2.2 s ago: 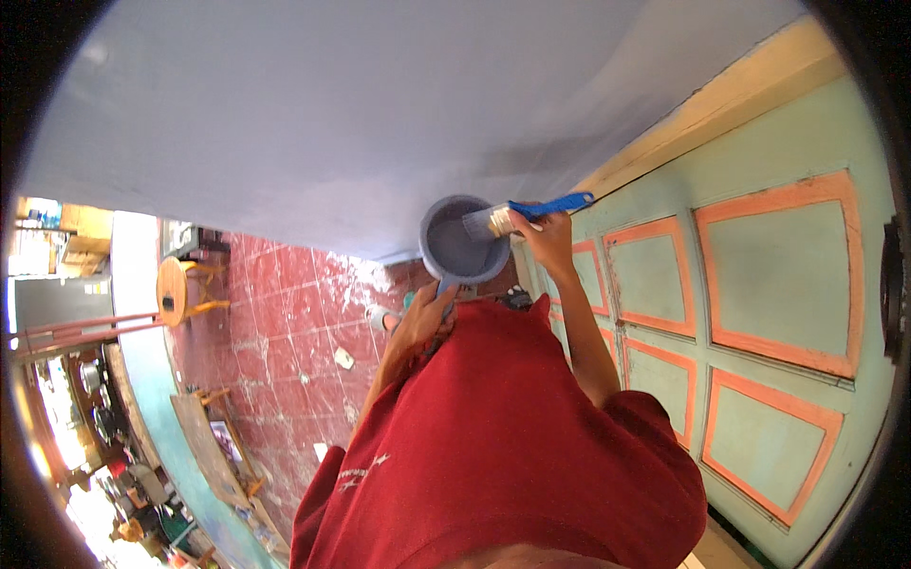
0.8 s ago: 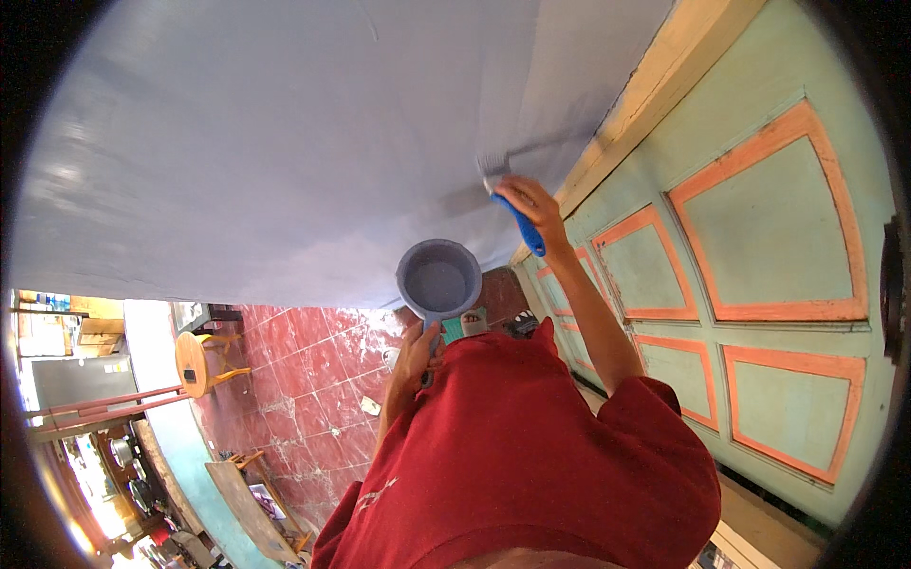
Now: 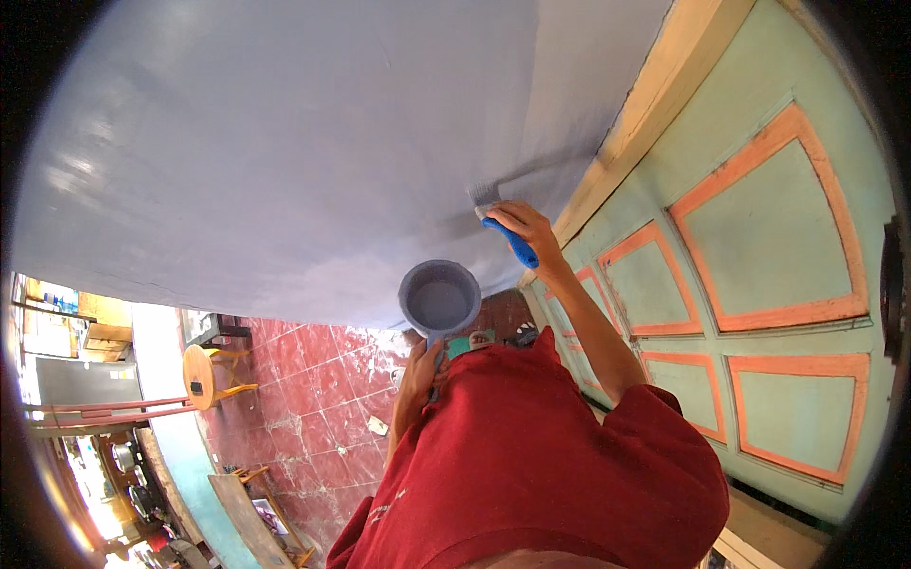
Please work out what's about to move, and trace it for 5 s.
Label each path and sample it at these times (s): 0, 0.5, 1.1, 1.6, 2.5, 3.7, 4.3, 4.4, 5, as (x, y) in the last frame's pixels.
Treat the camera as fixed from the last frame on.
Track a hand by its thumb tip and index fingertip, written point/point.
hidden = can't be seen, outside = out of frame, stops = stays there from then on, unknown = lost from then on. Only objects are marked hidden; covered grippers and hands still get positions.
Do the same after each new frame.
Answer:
blue-handled paintbrush: (500, 228) (508, 166) outside (530, 184) (525, 171) (484, 282) (480, 284) (482, 281) (558, 245)
gray plastic paint scoop with handle: (440, 300) (439, 296) (438, 300) (441, 301) (453, 294) (474, 301) (472, 300) (472, 299) (476, 289)
left hand: (437, 337)/(443, 347) (436, 333)/(443, 344) (437, 337)/(443, 347) (440, 338)/(443, 350) (446, 333)/(451, 343) (476, 366)/(473, 354) (471, 344)/(475, 356) (471, 343)/(477, 356) (467, 332)/(472, 343)
right hand: (505, 224)/(489, 207) (510, 156)/(495, 138) outside (535, 171)/(521, 158) (526, 164)/(517, 147) (477, 295)/(480, 283) (473, 298)/(479, 284) (474, 294)/(480, 281) (569, 236)/(560, 229)

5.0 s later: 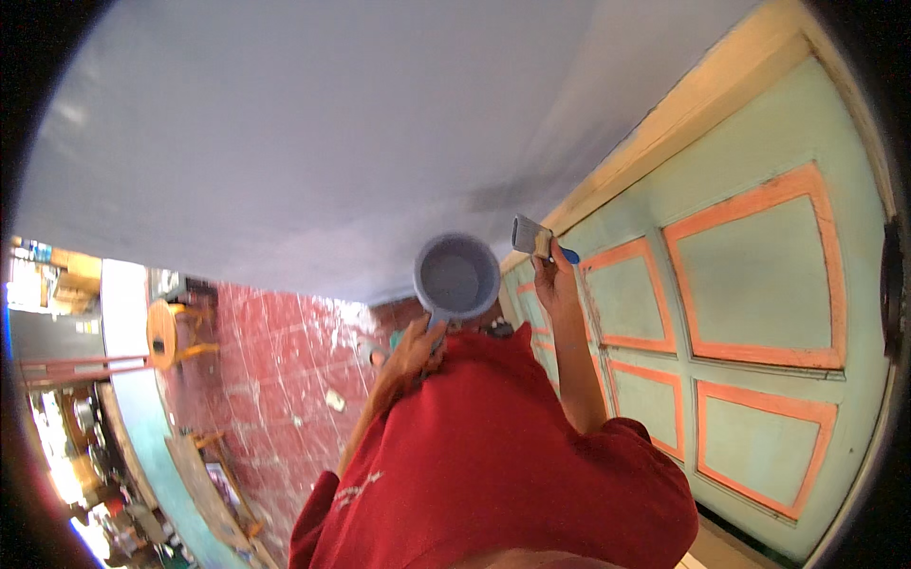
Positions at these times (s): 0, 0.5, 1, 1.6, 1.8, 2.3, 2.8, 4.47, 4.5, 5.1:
blue-handled paintbrush: (545, 245) (608, 142) (621, 113) (576, 156) (616, 122) (578, 160) (537, 218) (678, 19) (695, 19) (666, 1)
gray plastic paint scoop with handle: (457, 279) (457, 276) (447, 292) (451, 294) (450, 295) (448, 291) (453, 295) (458, 313) (458, 314) (448, 302)
left hand: (442, 321)/(446, 333) (438, 317)/(439, 330) (434, 330)/(439, 342) (436, 335)/(437, 347) (434, 336)/(437, 347) (432, 331)/(435, 342) (436, 332)/(437, 346) (441, 351)/(441, 362) (442, 353)/(442, 364) (432, 338)/(433, 351)
right hand: (558, 238)/(550, 230) (612, 140)/(613, 121) (619, 115)/(624, 92) (577, 158)/(575, 135) (601, 124)/(614, 101) (575, 161)/(575, 139) (547, 212)/(539, 195) (648, 28)/outside (667, 10)/outside (658, 7)/outside

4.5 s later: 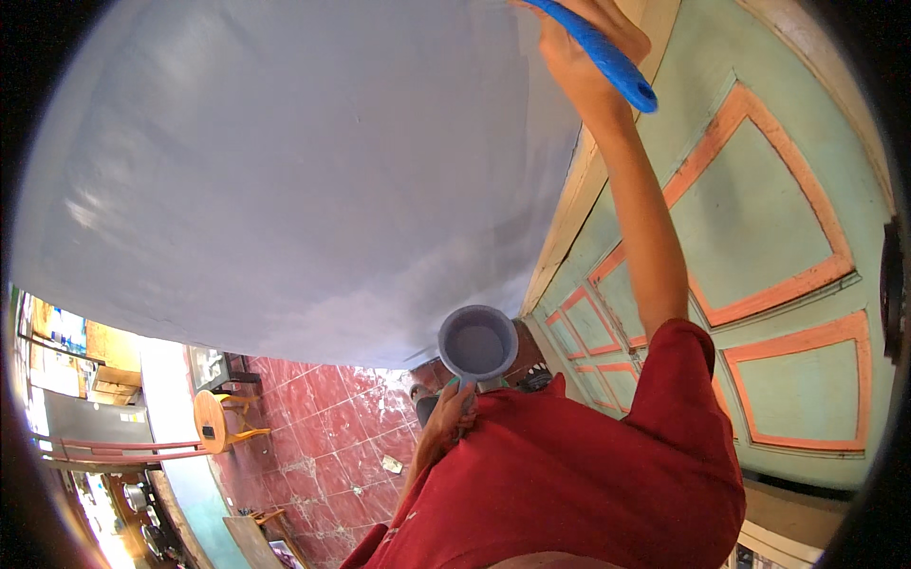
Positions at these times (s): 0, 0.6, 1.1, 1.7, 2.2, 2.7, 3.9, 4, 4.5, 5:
blue-handled paintbrush: (558, 13) (529, 10) (537, 126) (548, 51) outside (527, 16) (525, 257) (511, 275) (493, 291) (530, 268)
gray plastic paint scoop with handle: (477, 344) (467, 335) (454, 346) (448, 357) (441, 352) (444, 330) (474, 305) (475, 303) (484, 299) (484, 308)
left hand: (469, 382)/(472, 393) (458, 371)/(462, 384) (451, 382)/(454, 395) (444, 394)/(451, 402) (439, 390)/(447, 397) (439, 369)/(447, 379) (464, 345)/(468, 360) (466, 345)/(469, 360) (480, 342)/(484, 357) (479, 349)/(485, 359)
right hand: (537, 17)/outside (530, 18)/(507, 0) (541, 116)/(530, 105) (547, 32)/(530, 17) outside (547, 11)/outside (513, 264)/(511, 247) (500, 282)/(500, 269) (486, 300)/(492, 290) (524, 272)/(526, 263)

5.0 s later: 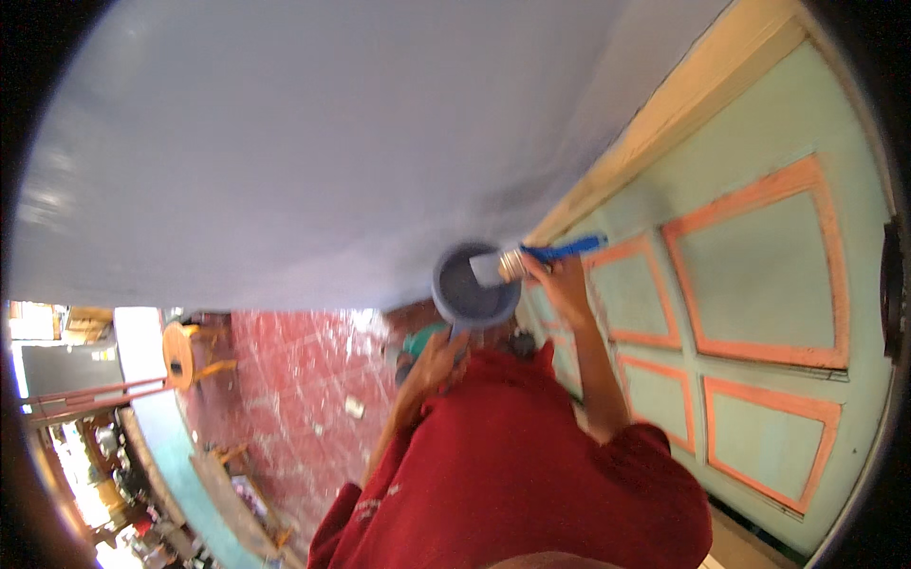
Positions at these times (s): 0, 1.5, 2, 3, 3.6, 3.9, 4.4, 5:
blue-handled paintbrush: (532, 256) outside hidden (601, 133) (681, 8) (567, 209) (556, 286) (493, 298)
gray plastic paint scoop with handle: (475, 289) (459, 293) (457, 300) (461, 286) (470, 296) (473, 297) (484, 305) (479, 311)
left hand: (465, 333)/(469, 342) (449, 333)/(455, 342) (454, 338)/(459, 349) (457, 331)/(463, 332) (462, 338)/(465, 348) (461, 337)/(464, 347) (469, 351)/(473, 356) (469, 355)/(470, 365)
right hand: (525, 260)/(528, 248) outside unknown

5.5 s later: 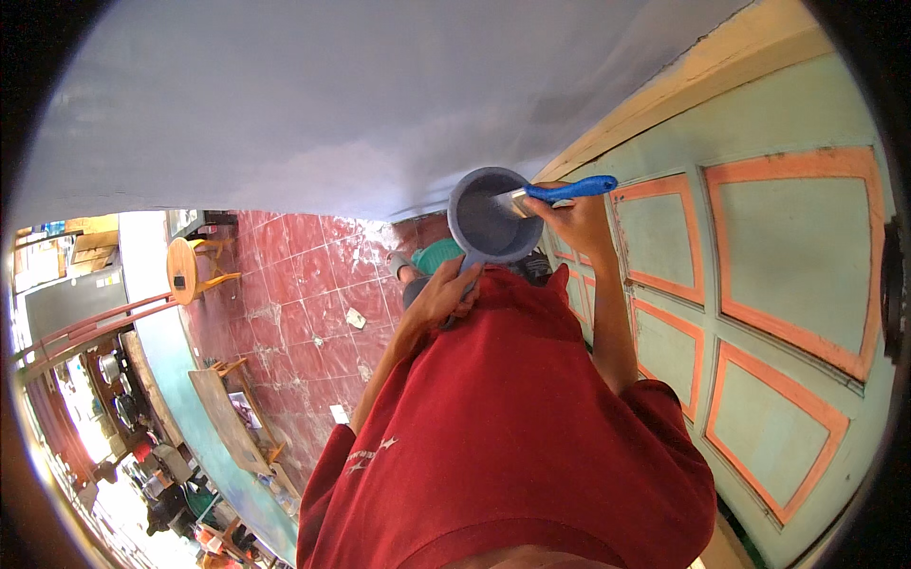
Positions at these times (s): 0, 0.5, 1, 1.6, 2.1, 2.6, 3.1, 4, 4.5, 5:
blue-handled paintbrush: (542, 195) (511, 208) (527, 207) (615, 156) hidden (656, 54) (604, 124) (636, 89) (623, 104) hidden
gray plastic paint scoop with handle: (494, 218) (505, 219) (509, 222) (503, 219) (503, 229) (474, 215) (469, 211) stops
left hand: (478, 263)/(476, 277) (486, 263)/(482, 276) (490, 266)/(487, 281) (484, 266)/(479, 280) (480, 268)/(480, 277) (459, 256)/(463, 267) (450, 255)/(456, 265) (448, 250)/(455, 260) (454, 250)/(459, 262) (456, 247)/(459, 259)
right hand: (524, 203)/(529, 196) (501, 219)/(517, 210) (514, 217)/(526, 207) (628, 159)/(626, 143) unknown

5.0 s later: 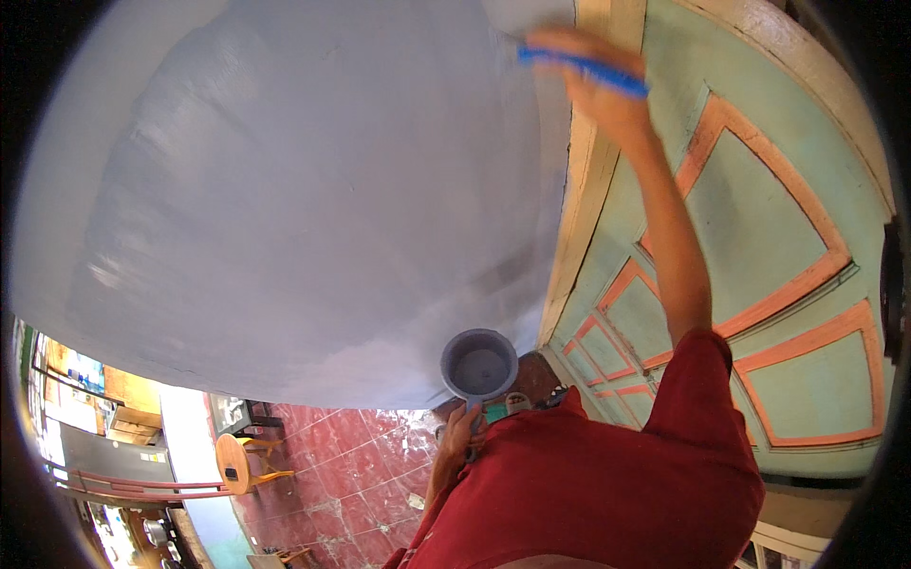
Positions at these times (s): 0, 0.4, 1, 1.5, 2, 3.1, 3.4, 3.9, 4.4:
blue-handled paintbrush: (558, 58) (552, 66) outside outside (545, 142) (538, 201) (532, 167) (539, 295) (545, 320)
gray plastic paint scoop with handle: (478, 367) (479, 363) (485, 360) (484, 355) (485, 361) (474, 362) (481, 365) (490, 359) (506, 359)
left hand: (476, 403)/(482, 413) (478, 398)/(483, 410) (483, 396)/(487, 410) (480, 393)/(483, 405) (482, 396)/(483, 410) (470, 401)/(476, 407) (476, 404)/(483, 411) (487, 398)/(492, 408) (513, 424)/(508, 408)
right hand: (551, 69)/(540, 44) (549, 61)/(535, 44) outside outside (548, 128)/(533, 114) (548, 209)/(528, 189) (539, 165)/(525, 150) (540, 297)/(533, 282) (538, 327)/(537, 317)

